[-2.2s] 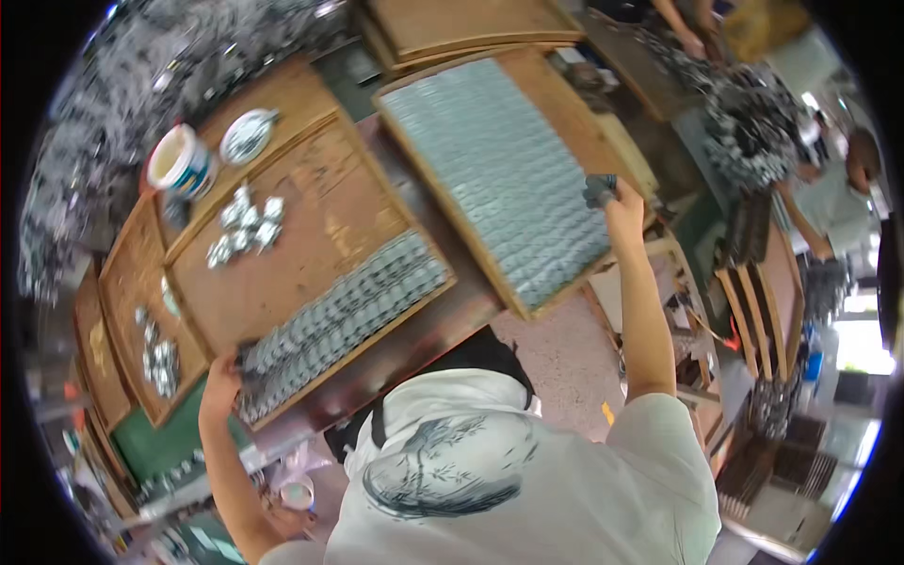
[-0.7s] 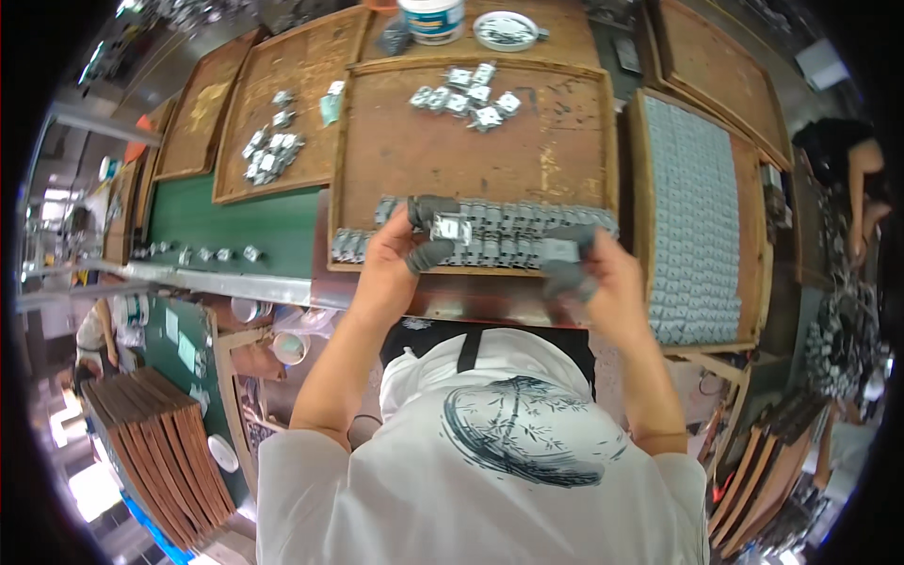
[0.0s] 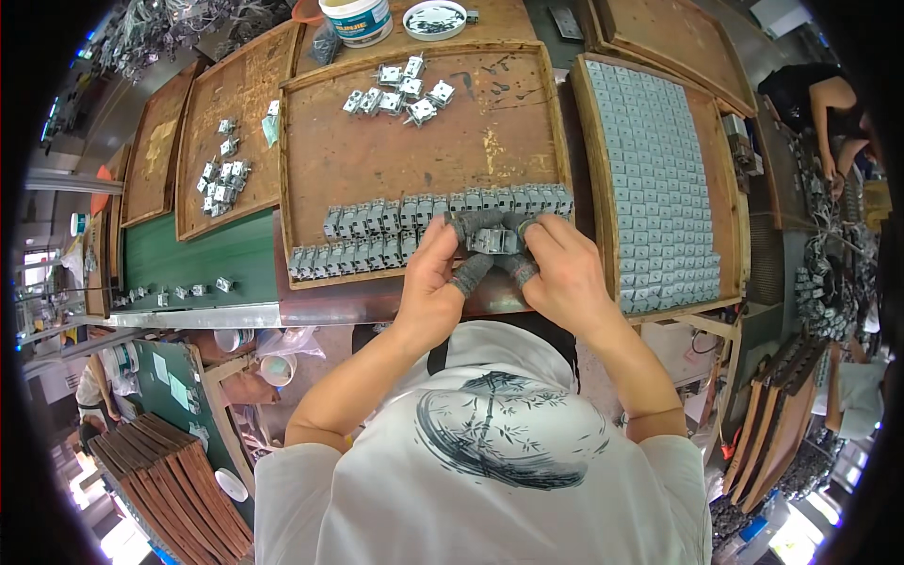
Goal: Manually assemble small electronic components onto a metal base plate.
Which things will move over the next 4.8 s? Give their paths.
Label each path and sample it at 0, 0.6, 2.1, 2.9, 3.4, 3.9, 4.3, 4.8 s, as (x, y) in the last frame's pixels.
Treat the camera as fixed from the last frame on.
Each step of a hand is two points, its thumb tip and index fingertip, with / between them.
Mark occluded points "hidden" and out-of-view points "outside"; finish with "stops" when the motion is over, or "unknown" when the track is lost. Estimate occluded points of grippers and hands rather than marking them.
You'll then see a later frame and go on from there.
silver metal switch body: (486, 242) (456, 263) hidden hidden hidden hidden hidden hidden
gray square cover plate: (507, 242) (468, 261) hidden hidden hidden hidden hidden hidden
silver metal switch body: (225, 284) (225, 284) (244, 234) (348, 233) (468, 243) (481, 259) (368, 231) (288, 226)
gray square cover plate: hidden hidden (736, 260) (509, 234) (489, 242) (496, 260) hidden hidden
left hand: (490, 264)/(494, 219) (471, 289)/(456, 236) (243, 240)/(235, 221) (344, 247)/(337, 213) (472, 269)/(470, 222) (489, 288)/(483, 222) (372, 242)/(366, 196) (275, 238)/(293, 209)
right hand: (522, 258)/(527, 241) (451, 287)/(470, 259) (734, 254)/(735, 248) (508, 243)/(511, 217) (503, 256)/(509, 240) (479, 286)/(494, 245) (570, 235)/(575, 218) (725, 276)/(724, 267)

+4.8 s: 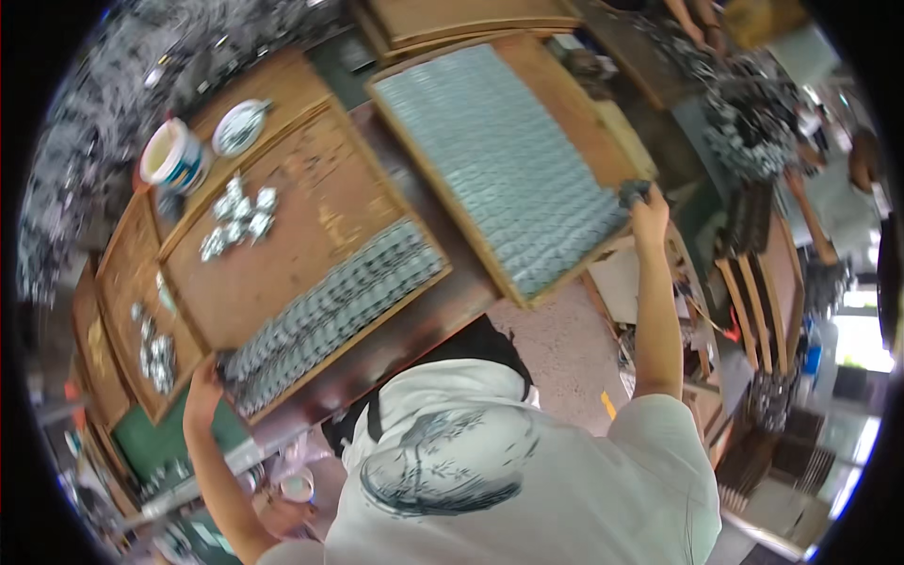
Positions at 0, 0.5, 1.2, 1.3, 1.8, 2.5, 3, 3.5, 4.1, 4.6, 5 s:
silver metal switch body: (237, 233) (237, 233) (244, 222) (257, 230) (273, 308) (346, 361) (353, 366) (362, 350) (353, 361) (206, 372) (220, 370)
gray square cover plate: hidden (627, 200) (553, 184) (517, 188) (364, 257) (379, 329) (386, 334) (391, 326) (376, 340) hidden hidden
left hand: (221, 379)/(222, 347) (238, 289)/(227, 264) (275, 239)/(260, 221) (268, 244)/(251, 231) (295, 297)/(289, 279) (370, 357)/(355, 330) (372, 361)/(357, 328) (378, 350)/(366, 317) (389, 363)/(345, 325) (217, 377)/(207, 356) (220, 386)/(220, 353)
right hand: (633, 193)/(629, 185) (630, 205)/(638, 191) (548, 180)/(544, 167) (510, 185)/(505, 173) (365, 263)/(355, 241) (397, 336)/(392, 321) (404, 341)/(402, 326) (407, 334)/(404, 318) (370, 368)/(365, 331) (415, 280)/(410, 269) (578, 204)/(573, 196)

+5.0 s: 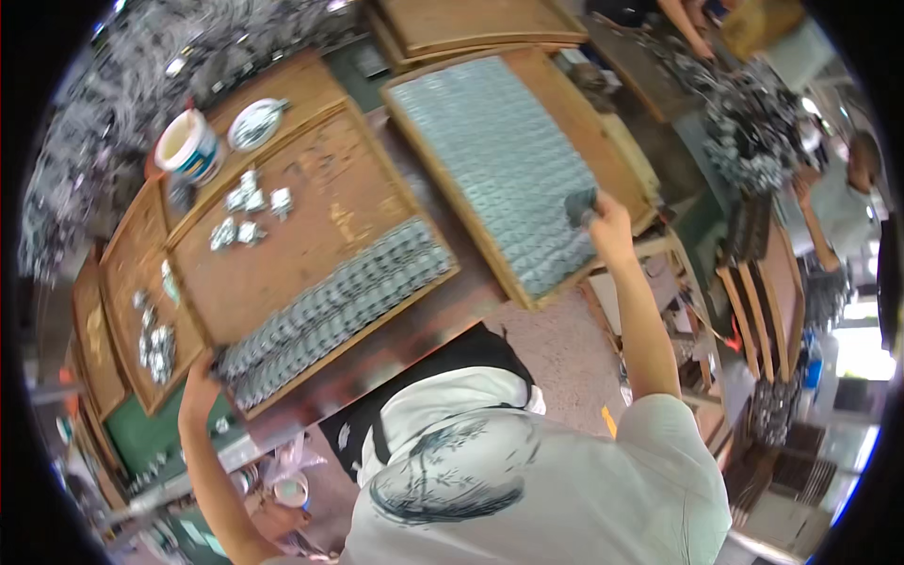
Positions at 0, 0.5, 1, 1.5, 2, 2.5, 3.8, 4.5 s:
silver metal switch body: (222, 425) (222, 425) (222, 412) (290, 380) (351, 343) (349, 367) (216, 359) (383, 198)
gray square cover plate: hidden (651, 213) (578, 191) (371, 330) (379, 323) (361, 356) hidden hidden
left hand: (220, 375)/(223, 343) (198, 380)/(189, 361) (230, 402)/(224, 396) (314, 379)/(292, 349) (383, 360)/(342, 316) (366, 379)/(331, 360) (217, 365)/(224, 341) (368, 213)/(376, 192)
right hand: (583, 210)/(579, 203) (645, 215)/(649, 198) (581, 187)/(578, 169) (379, 339)/(375, 316) (397, 329)/(384, 317) (362, 380)/(355, 346) (374, 365)/(368, 356) (553, 237)/(554, 232)

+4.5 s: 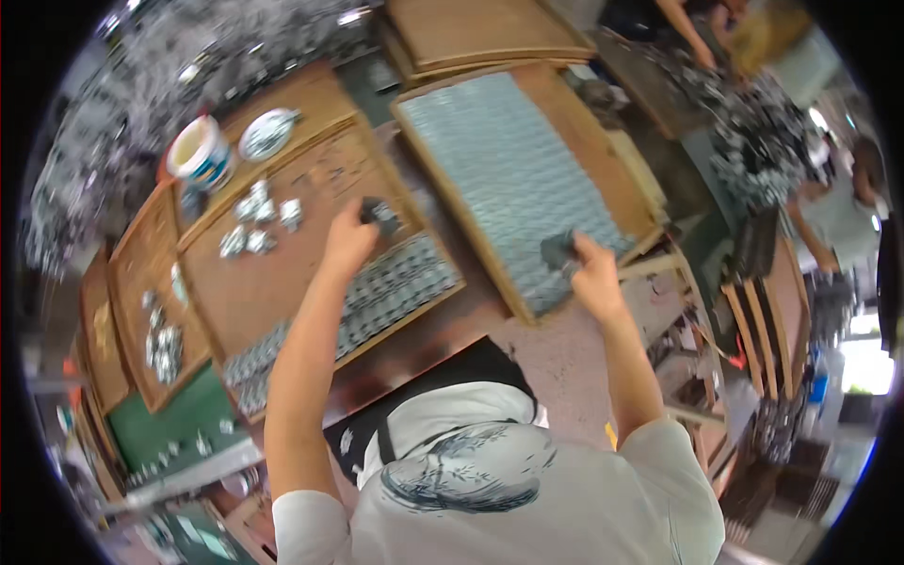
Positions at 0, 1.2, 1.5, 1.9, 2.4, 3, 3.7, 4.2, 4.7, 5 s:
silver metal switch body: (383, 216) (410, 217) stops
silver metal switch body: hidden (228, 421) (226, 418) (337, 359) (390, 326) (433, 291) (391, 231) (398, 224) stops
gray square cover plate: hidden (602, 205) (506, 251) (420, 319) (422, 312) (446, 290) hidden hidden hidden hidden
silver metal switch body: (291, 212) (291, 212) (291, 212) (291, 212) (291, 212) (291, 212) (291, 212) (295, 210) (304, 215) (371, 244)
gray square cover plate: hidden hidden hidden hidden hidden hidden (518, 86) (527, 70) (465, 161) (421, 227)
left hand: (368, 230)/(376, 209) (233, 416)/(225, 417) (238, 408)/(225, 394) (362, 351)/(345, 318) (413, 335)/(403, 298) (449, 325)/(430, 282) (390, 257)/(392, 236) (302, 229)/(291, 214) (311, 219)/(303, 200) (366, 253)/(366, 224)
right hand: (551, 255)/(552, 250) (603, 201)/(596, 185) (502, 246)/(492, 231) (424, 327)/(420, 298) (437, 322)/(437, 307) (443, 318)/(447, 297) (518, 89)/(521, 87) (520, 65)/(521, 59) (463, 163)/(457, 147) (419, 241)/(425, 217)

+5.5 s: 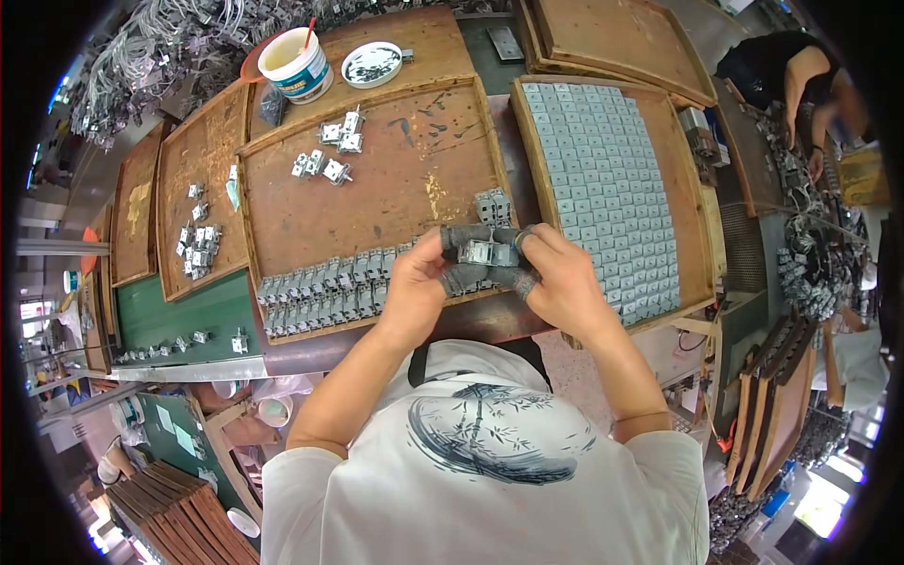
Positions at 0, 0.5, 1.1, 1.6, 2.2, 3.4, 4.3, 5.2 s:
silver metal switch body: (479, 253) (487, 251) (449, 210) (471, 209) stops
silver metal switch body: (239, 342) (239, 342) (239, 342) (239, 342) (251, 328) (474, 248) (493, 261) (455, 214)
gray square cover plate: hidden hidden (652, 116) (653, 97) (604, 145) (503, 249) (506, 257) hidden
left hand: (469, 282)/(479, 240) (488, 276)/(481, 240) (440, 229)/(451, 204) (404, 231)/(404, 200) (258, 332)/(241, 329) (482, 265)/(481, 229) (500, 282)/(499, 230) (387, 196)/(387, 178)
right hand: (510, 271)/(520, 251) (496, 270)/(505, 246) (643, 113)/(648, 115) (682, 96)/(677, 89) (601, 143)/(595, 127) (517, 264)/(525, 240) (495, 275)/(502, 257) (643, 108)/(645, 108)

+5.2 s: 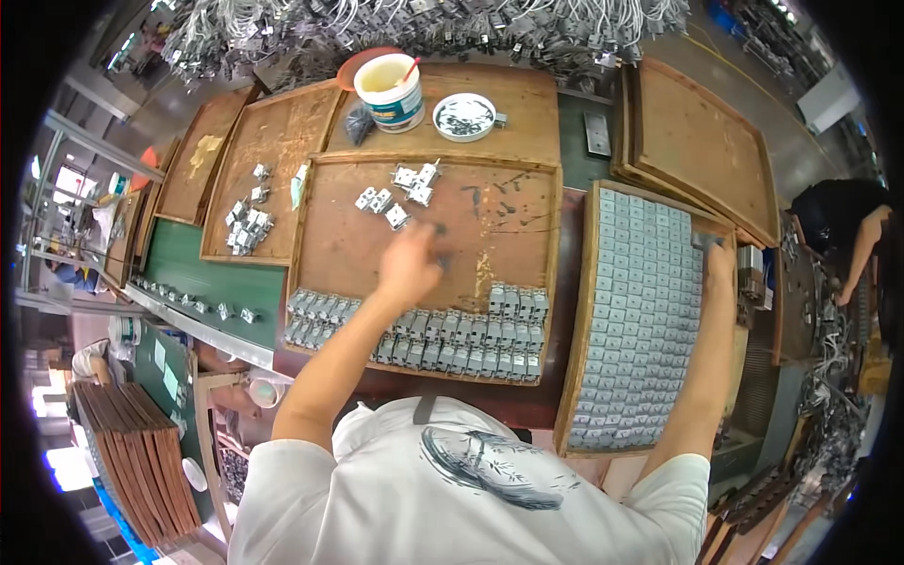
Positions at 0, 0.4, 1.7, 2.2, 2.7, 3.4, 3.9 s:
silver metal switch body: (397, 216) (398, 221) (513, 337) (508, 338) (512, 331) (479, 298) (479, 298)
gray square cover plate: (702, 240) (680, 260) (531, 343) (520, 347) hidden hidden hidden
gray square cover plate: hidden hidden hidden hidden hidden (701, 247) (679, 265)
left hand: (438, 257)/(443, 240) (393, 230)/(390, 213) (493, 353)/(514, 328) (495, 360)/(504, 323) (494, 346)/(508, 315) (439, 307)/(451, 279) (265, 315)/(262, 314)
right hand: (706, 236)/(708, 235) (683, 256)/(686, 243) (544, 365)/(546, 350) (514, 361)/(527, 339) (546, 342)/(554, 330) (701, 236)/(710, 222) (682, 261)/(687, 245)

